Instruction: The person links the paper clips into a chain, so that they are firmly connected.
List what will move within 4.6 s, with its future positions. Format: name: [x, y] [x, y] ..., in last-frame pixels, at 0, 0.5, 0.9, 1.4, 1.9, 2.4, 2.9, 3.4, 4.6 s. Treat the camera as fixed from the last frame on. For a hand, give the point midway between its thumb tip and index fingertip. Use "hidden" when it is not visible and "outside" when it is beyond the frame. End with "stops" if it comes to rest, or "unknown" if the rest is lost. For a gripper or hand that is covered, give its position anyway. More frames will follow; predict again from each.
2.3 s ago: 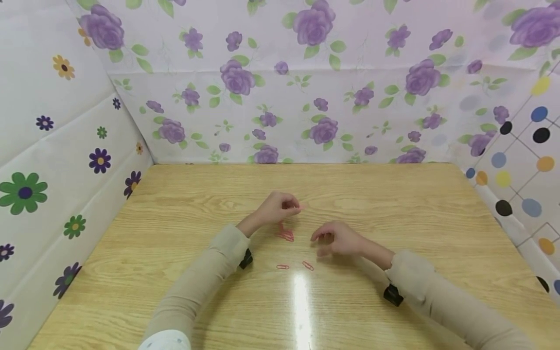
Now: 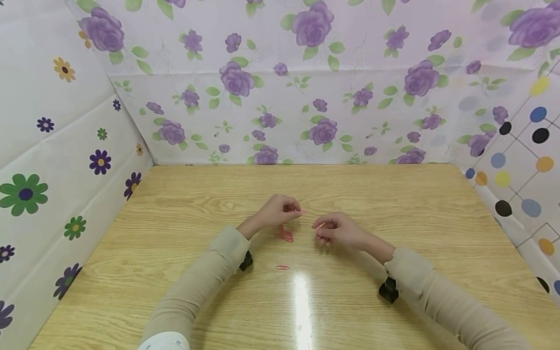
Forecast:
pink paper clip: [318, 227] [319, 221] [317, 218] [312, 213] [312, 213] [312, 213] [311, 213] [311, 212] [298, 210]
right hand: [311, 228] [314, 217] [312, 214] [309, 212] [310, 211] [310, 211] [311, 211] [310, 210] [292, 250]

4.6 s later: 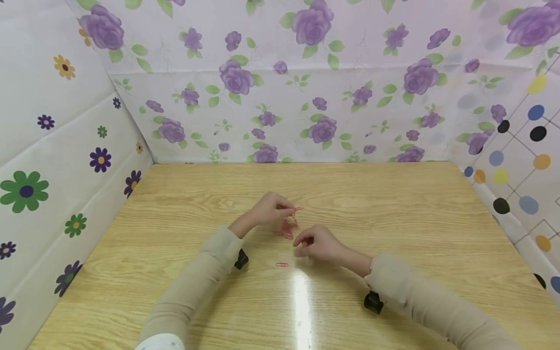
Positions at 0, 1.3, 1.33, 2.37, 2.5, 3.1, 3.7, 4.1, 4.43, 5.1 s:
pink paper clip chain: [288, 227] [285, 226] [285, 226] [293, 232] [293, 232] stops
pink paper clip: [297, 208] [284, 209] [284, 210] hidden hidden hidden hidden hidden hidden hidden
pink paper clip: [282, 263] [292, 253] [294, 250] [316, 224] [314, 224] [312, 222] [310, 224] [313, 224] stops
left hand: [292, 211] [277, 211] [277, 211] [298, 223] [299, 224] [299, 221] [301, 221] [299, 223] [300, 223] [301, 219]
right hand: [291, 247] [289, 252] [291, 249] [312, 218] stops

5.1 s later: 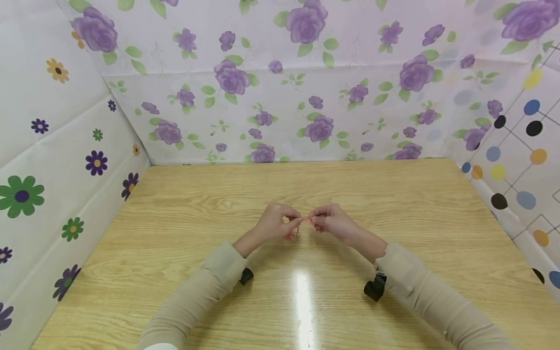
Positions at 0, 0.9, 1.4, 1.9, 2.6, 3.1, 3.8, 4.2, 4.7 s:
pink paper clip chain: [295, 230] [294, 228] [302, 231] [306, 229] [309, 231] [311, 233] [317, 239] [313, 242] [313, 249]
left hand: [299, 218] [296, 214] [297, 222] [273, 225] [274, 232] [276, 220] [287, 208] [292, 208] [298, 218]
right hand: [306, 218] [306, 220] [317, 211] [332, 211] [340, 217] [340, 218] [337, 206] [329, 212] [324, 216]

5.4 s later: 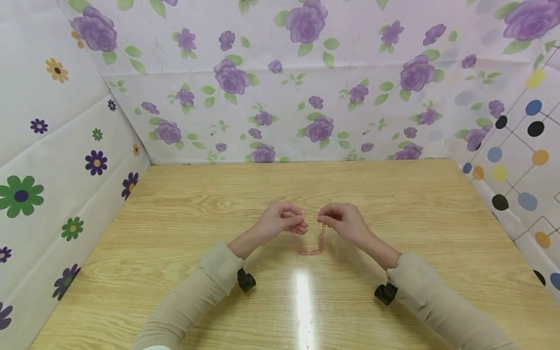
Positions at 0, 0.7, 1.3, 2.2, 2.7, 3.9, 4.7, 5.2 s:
pink paper clip chain: [312, 252] [315, 246] [314, 245] [316, 241] [312, 240] [312, 242] [308, 243] [311, 246]

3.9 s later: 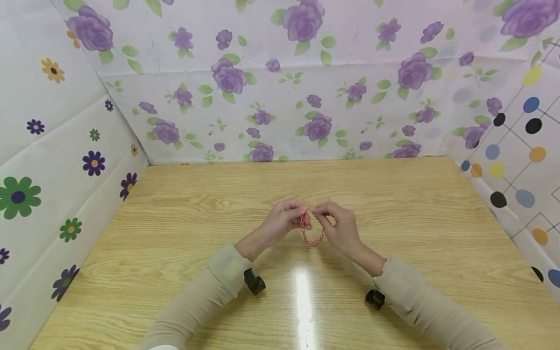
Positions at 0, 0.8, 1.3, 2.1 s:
right hand: [310, 214] [313, 212] [318, 223] [319, 220]

